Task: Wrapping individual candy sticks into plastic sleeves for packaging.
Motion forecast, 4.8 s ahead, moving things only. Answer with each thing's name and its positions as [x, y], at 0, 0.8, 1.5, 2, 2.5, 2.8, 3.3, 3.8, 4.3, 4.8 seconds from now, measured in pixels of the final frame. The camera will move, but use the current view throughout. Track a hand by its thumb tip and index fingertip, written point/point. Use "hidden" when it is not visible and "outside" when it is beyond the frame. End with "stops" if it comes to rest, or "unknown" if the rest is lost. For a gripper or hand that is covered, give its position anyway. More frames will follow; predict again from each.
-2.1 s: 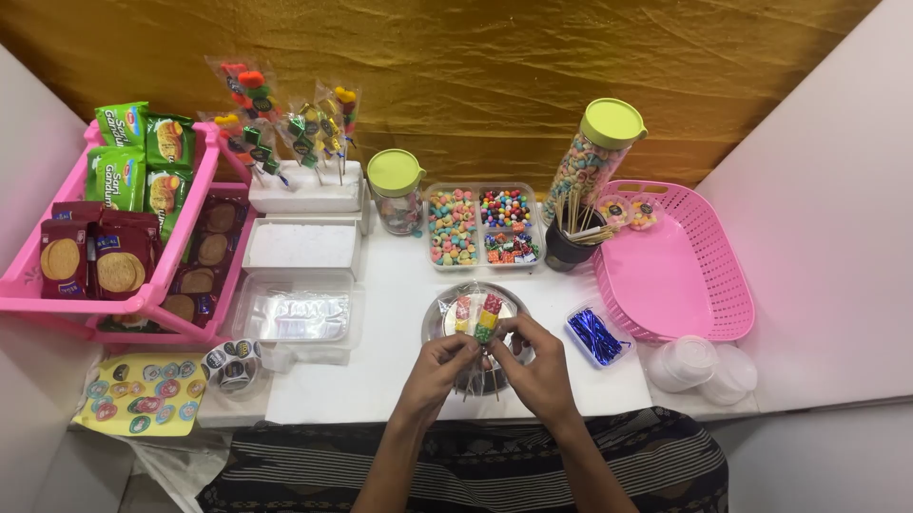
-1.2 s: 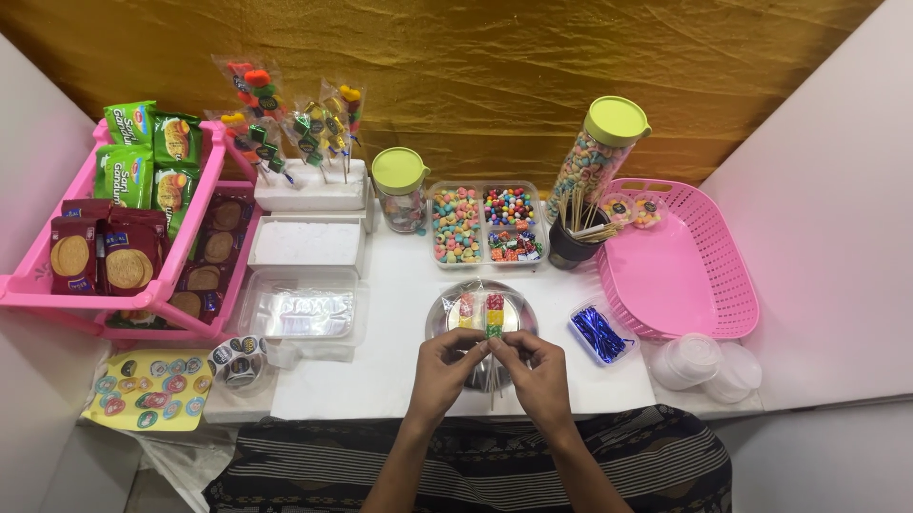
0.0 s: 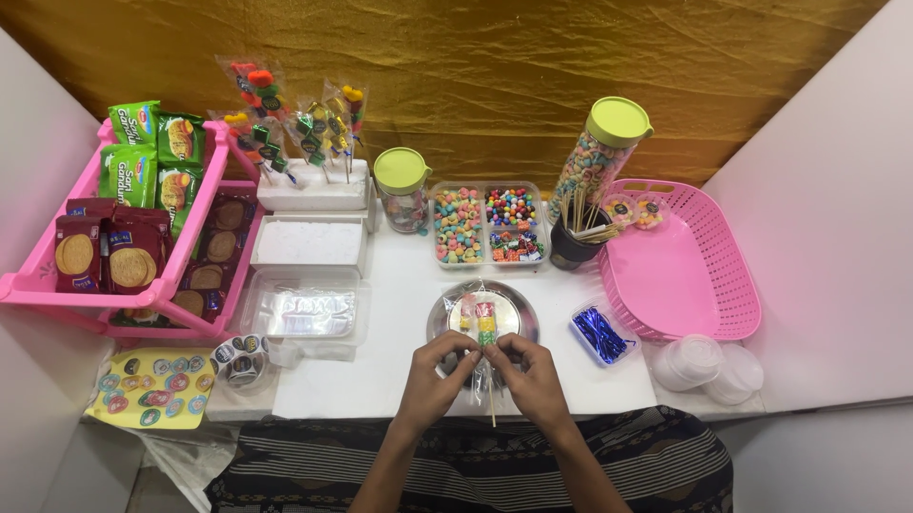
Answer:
red-yellow-green candy stick in clear sleeve: [488, 339] [482, 348] [476, 348] [472, 349] [474, 350] [474, 349] [475, 349] [474, 350] stops
left hand: [477, 359]/[482, 354] [474, 374]/[478, 363] [469, 361]/[473, 361] [468, 366]/[472, 361] [470, 368]/[471, 364] [470, 370]/[471, 362] [466, 371]/[467, 361] [467, 372]/[468, 361] [462, 367]/[466, 368] [462, 371]/[466, 371]
right hand: [487, 352]/[482, 358] [486, 365]/[483, 371] [477, 363]/[482, 360] [477, 366]/[478, 363] [476, 367]/[474, 370] [476, 367]/[471, 369] [477, 366]/[474, 372] [475, 367]/[470, 371] stops

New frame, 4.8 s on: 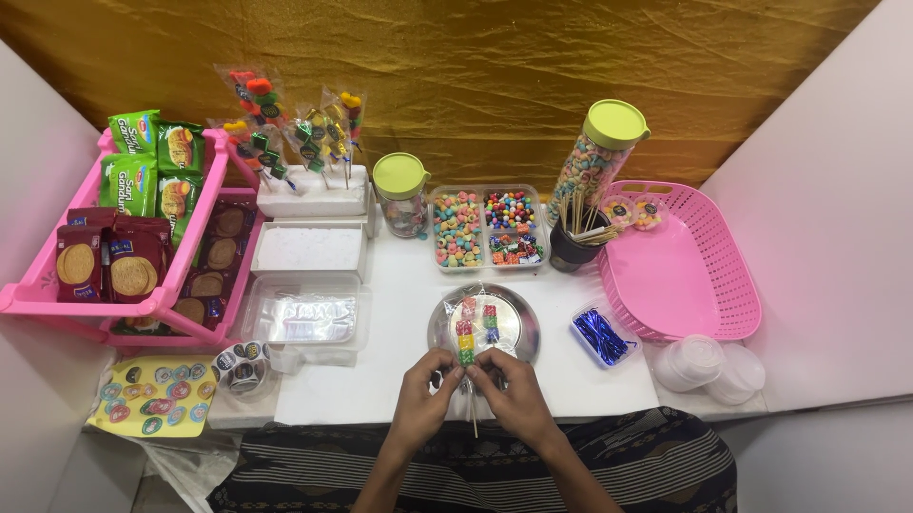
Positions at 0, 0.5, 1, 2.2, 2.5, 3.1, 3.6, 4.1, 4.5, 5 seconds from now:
red-yellow-green candy stick in clear sleeve: [466, 356] [467, 356] [484, 346] [516, 331] [512, 333] [512, 335] stops
red-green-blue candy stick in clear sleeve: [492, 335] [492, 335] [492, 335] [492, 335] [492, 335] [492, 335] [492, 335] [476, 341] [477, 342] [460, 353]
left hand: [460, 374]/[465, 374] [458, 370]/[461, 356] [470, 349]/[473, 338] [456, 356]/[451, 354] [454, 356]/[450, 354] [455, 357]/[452, 359] [448, 356]/[448, 355] [449, 359]/[450, 360] stops
right hand: [469, 373]/[464, 375] [468, 375]/[467, 374] [487, 362]/[486, 362] [517, 337]/[519, 337] [513, 340]/[516, 341] [524, 323]/[514, 313] [457, 422]/[467, 447] [482, 395]/[469, 412] [477, 395]/[469, 399] [465, 410]/[459, 415]

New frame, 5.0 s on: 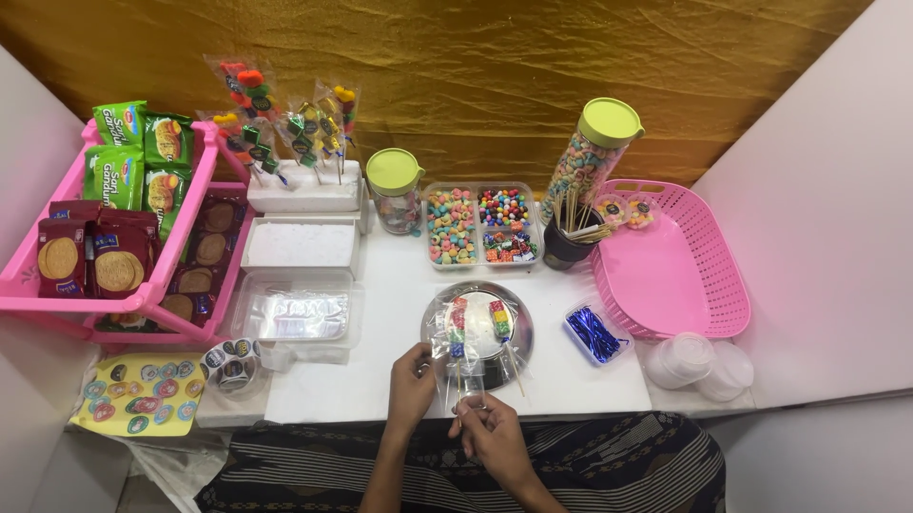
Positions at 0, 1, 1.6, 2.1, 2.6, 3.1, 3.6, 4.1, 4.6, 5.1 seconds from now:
red-green-blue candy stick in clear sleeve: [456, 351] [427, 356] [438, 352] [439, 352] [439, 353] [456, 364] [465, 369] stops
left hand: [446, 360]/[445, 355] [423, 343]/[411, 325] [431, 343]/[428, 330] [431, 342]/[436, 333] [435, 347]/[434, 332] [456, 362]/[453, 343] [462, 368]/[461, 354] [463, 370]/[462, 354] [463, 372]/[467, 370] [467, 376]/[470, 369]
right hand: [460, 407]/[454, 411] [451, 428]/[448, 438] [461, 422]/[457, 434] [460, 424]/[457, 436] [463, 423]/[459, 435] [472, 389]/[471, 389] [469, 384]/[465, 392] [473, 384]/[470, 387] stops

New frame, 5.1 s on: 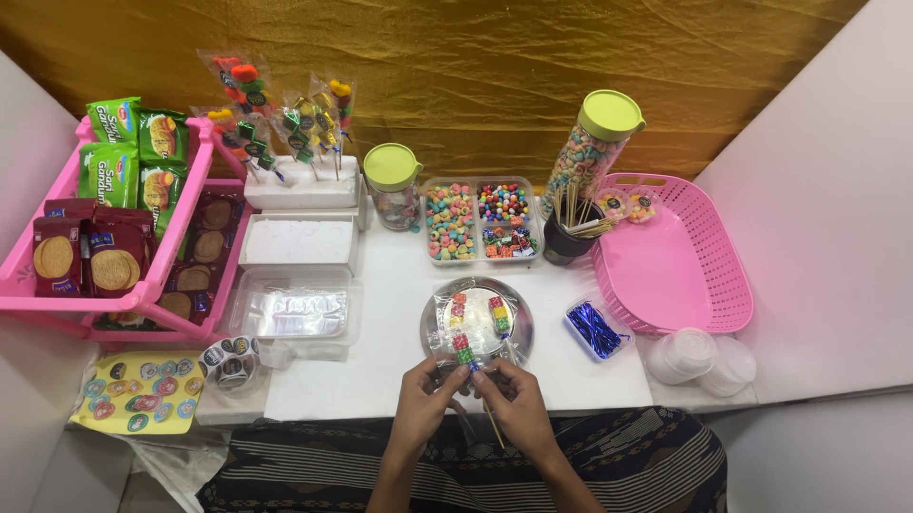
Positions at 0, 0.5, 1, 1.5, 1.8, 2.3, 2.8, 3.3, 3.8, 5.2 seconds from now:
red-green-blue candy stick in clear sleeve: [469, 365] [427, 347] [431, 345] [433, 343] [433, 343] [459, 357] [464, 367] [474, 363] [474, 359] [467, 367]
left hand: [467, 372]/[469, 364] [422, 348]/[427, 343] [426, 349]/[426, 340] [433, 344]/[431, 331] [432, 344]/[432, 334] [459, 362]/[449, 342] [466, 373]/[457, 349] [462, 375]/[450, 349] [458, 382]/[462, 368] [468, 378]/[468, 367]
right hand: [475, 379]/[471, 382] [468, 402]/[470, 403] [468, 403]/[470, 411] [472, 399]/[474, 407] [468, 412]/[471, 397] [478, 380]/[472, 371] [471, 393]/[466, 390] [475, 382]/[468, 377] [475, 377]/[463, 372] [469, 388]/[460, 376]

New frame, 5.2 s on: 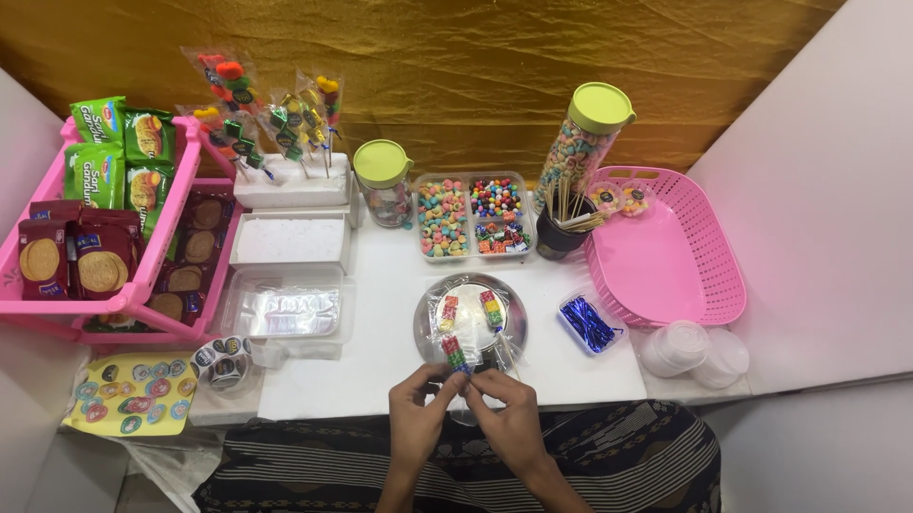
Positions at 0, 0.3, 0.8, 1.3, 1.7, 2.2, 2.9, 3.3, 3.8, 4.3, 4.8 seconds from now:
red-green-blue candy stick in clear sleeve: [462, 369] [461, 368] [468, 365] [467, 368] [473, 365] [467, 376] [469, 367] [466, 367] [465, 362] [461, 362] [487, 383]
left hand: [463, 380]/[463, 370] [459, 379]/[461, 371] [465, 385]/[466, 380] [465, 388]/[463, 382] [466, 389]/[467, 382] [466, 396]/[462, 395] [470, 389]/[470, 389] [468, 388]/[467, 387] [468, 384]/[472, 380] [468, 382]/[473, 378] [488, 404]/[494, 408]
right hand: [464, 391]/[455, 378] [463, 390]/[452, 380] [469, 384]/[459, 380] [470, 388]/[458, 384] [471, 389]/[471, 367] [472, 396]/[470, 393] [474, 393]/[473, 386] [468, 397]/[466, 391] [472, 396]/[468, 381] [480, 386]/[469, 381] [490, 364]/[489, 347]

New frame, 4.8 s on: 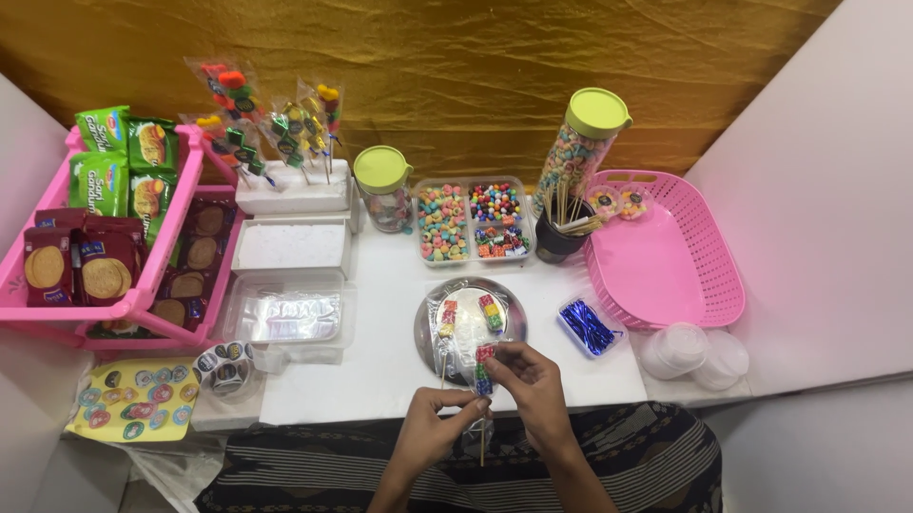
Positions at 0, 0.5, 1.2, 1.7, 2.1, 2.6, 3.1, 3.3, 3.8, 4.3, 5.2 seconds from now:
red-green-blue candy stick in clear sleeve: [484, 386] [478, 380] [475, 376] [478, 377] [479, 378] [480, 379] [433, 335] [426, 332] [424, 337] [423, 340] [463, 369]
left hand: [485, 408]/[491, 412] [479, 397]/[483, 398] [481, 393]/[484, 394] [481, 394]/[486, 395] [481, 397]/[484, 397] [481, 397]/[485, 394] [442, 354]/[448, 348] [434, 351]/[439, 346] [428, 363]/[429, 342] [429, 356]/[430, 346] [468, 383]/[469, 374]
right hand: [487, 368]/[485, 351] [490, 363]/[484, 348] [479, 373]/[473, 361] [479, 369]/[472, 370] [481, 371]/[475, 358] [485, 367]/[477, 363] [462, 389]/[457, 375] [451, 401]/[449, 412] [456, 403]/[456, 416] [454, 410]/[457, 423] [473, 392]/[465, 392]

